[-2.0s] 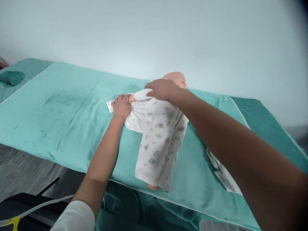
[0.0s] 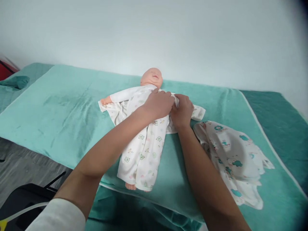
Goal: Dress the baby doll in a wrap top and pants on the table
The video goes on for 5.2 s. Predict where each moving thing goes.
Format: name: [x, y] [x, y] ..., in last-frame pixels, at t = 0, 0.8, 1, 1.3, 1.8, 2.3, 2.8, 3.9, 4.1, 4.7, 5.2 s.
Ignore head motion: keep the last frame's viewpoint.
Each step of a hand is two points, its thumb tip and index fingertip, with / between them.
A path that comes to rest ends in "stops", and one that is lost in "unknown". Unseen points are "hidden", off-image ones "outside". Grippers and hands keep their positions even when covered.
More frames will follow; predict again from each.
baby doll: [143, 106] [138, 100] [135, 100] [132, 100] [132, 100] [138, 109] [134, 110] stops
white baby top with pale green print: [172, 123] [173, 117] [172, 116] [172, 118] [172, 118] [169, 122] stops
white baby pants with pale green print: [144, 148] [144, 148] [144, 148] [144, 148] [144, 148] [144, 148] [131, 142] [136, 148] [135, 149] [137, 152] [133, 145]
left hand: [169, 104]/[171, 105] [162, 98]/[166, 99] [160, 94]/[165, 94] [153, 91]/[159, 92] [156, 92]/[161, 91] [137, 94]/[138, 90] [134, 101]/[128, 99] [131, 110]/[123, 114] [128, 114]/[122, 115] [128, 129]/[124, 121] [121, 113]/[117, 116]
right hand: [173, 104]/[173, 96] [180, 103]/[177, 99] [185, 103]/[180, 100] [183, 105]/[182, 101] [184, 102]/[186, 96] [173, 105]/[171, 95] [135, 106]/[143, 88] [156, 113]/[159, 114] [159, 114]/[161, 115] [153, 131]/[158, 123] [152, 123]/[158, 127]

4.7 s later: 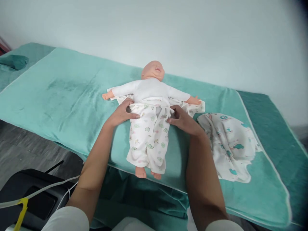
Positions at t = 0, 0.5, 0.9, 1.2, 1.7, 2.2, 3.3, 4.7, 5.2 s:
white baby pants with pale green print: [149, 136] [146, 130] [146, 130] [146, 133] [146, 138] [147, 141] [128, 198] [113, 185] hidden
left hand: [141, 116]/[135, 108] [133, 101]/[129, 103] [140, 112]/[134, 107] [139, 117]/[130, 119] [143, 136]/[133, 130] [144, 165]/[139, 129] outside/[107, 209] [72, 182]/[35, 159] unknown
right hand: [163, 119]/[167, 112] [162, 111]/[168, 115] [157, 119]/[162, 115] [157, 121]/[165, 123] [153, 133]/[160, 133] [151, 164]/[160, 131] outside/[168, 207] unknown

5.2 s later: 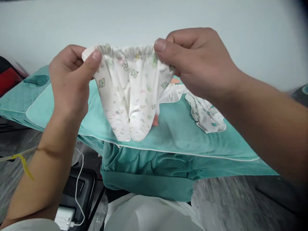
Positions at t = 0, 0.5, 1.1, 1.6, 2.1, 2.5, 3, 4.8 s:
baby doll: [155, 119] [155, 119] [155, 119] [144, 82] [137, 76] [106, 76] [103, 80] [103, 80]
white baby top with pale green print: [171, 94] [171, 94] [171, 94] [171, 94] [171, 94] [171, 94] [171, 94] [134, 132]
white baby pants with pale green print: [130, 90] [124, 88] [122, 105] [121, 113] [121, 113] [121, 113] [121, 113] [123, 124]
left hand: [103, 55]/[95, 62] [132, 94]/[119, 72] [118, 96]/[112, 91] [143, 94]/[139, 91] [138, 78]/[137, 80] [102, 77]/[105, 84] [104, 100]/[103, 96] [127, 125]/[115, 120]
right hand: [149, 46]/[170, 69] [117, 71]/[124, 72] [128, 105]/[129, 103] [145, 76]/[152, 68] [138, 66]/[140, 69] [111, 66]/[114, 64] unknown

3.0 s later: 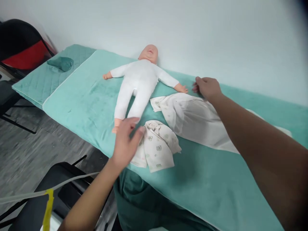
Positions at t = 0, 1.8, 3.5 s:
white baby top with pale green print: [200, 121] outside outside
white baby pants with pale green print: [156, 145] [167, 195] outside
left hand: [139, 124]/[137, 115] [172, 192]/[147, 161] [90, 212]/[88, 198]

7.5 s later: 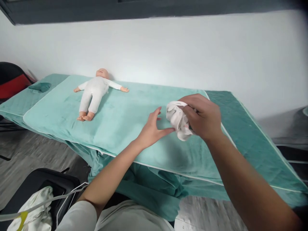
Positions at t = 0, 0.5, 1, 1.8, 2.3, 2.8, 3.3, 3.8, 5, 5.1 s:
white wrap top with teal print: [179, 118] [154, 121] [154, 120] [124, 106] [112, 87] [86, 68] [85, 72] [126, 123] [128, 121] [129, 121]
white baby pants with teal print: hidden [187, 117] [187, 117] [187, 117] [121, 123] [137, 119] [184, 127] [194, 131] [191, 137] [195, 143]
left hand: [174, 130]/[163, 109] [147, 119]/[150, 114] [128, 116]/[131, 113] [91, 91]/[97, 91] [76, 66]/[89, 54] [24, 32]/[34, 41] [61, 46]/[64, 55] [158, 127]/[164, 126] [119, 105]/[120, 104] [123, 105]/[124, 105]
right hand: [182, 105]/[173, 107] [161, 118]/[153, 115] [181, 112]/[181, 106] [153, 109]/[151, 104] [115, 136]/[104, 133] [127, 119]/[125, 116] [186, 130]/[184, 130] [184, 133]/[176, 128] [180, 125]/[188, 120] [190, 131]/[195, 128]

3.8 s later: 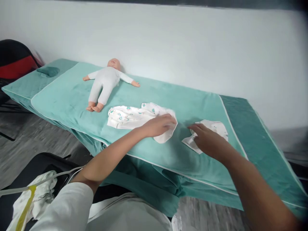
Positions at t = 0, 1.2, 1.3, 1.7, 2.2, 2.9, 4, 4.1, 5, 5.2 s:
white wrap top with teal print: [141, 117] [146, 117] [146, 117] [150, 116] [154, 121] [166, 107] [153, 110] stops
white baby pants with teal print: [208, 133] [200, 140] [203, 145] [206, 150] [215, 145] stops
left hand: [172, 125]/[178, 126] [134, 98]/[136, 97] [138, 99]/[139, 98] [145, 93]/[146, 94] [161, 99]/[158, 100] [129, 88]/[129, 87] [143, 100]/[143, 94] [145, 99]/[144, 93] [150, 94]/[145, 91] [150, 95]/[145, 92]
right hand: [197, 135]/[187, 128] [191, 126]/[200, 121] [200, 133]/[206, 131] [205, 138]/[206, 133] [164, 110]/[161, 107] [213, 102]/[204, 96] [163, 105]/[169, 97] [164, 104]/[171, 95] [161, 97]/[168, 95] [161, 97]/[167, 97]

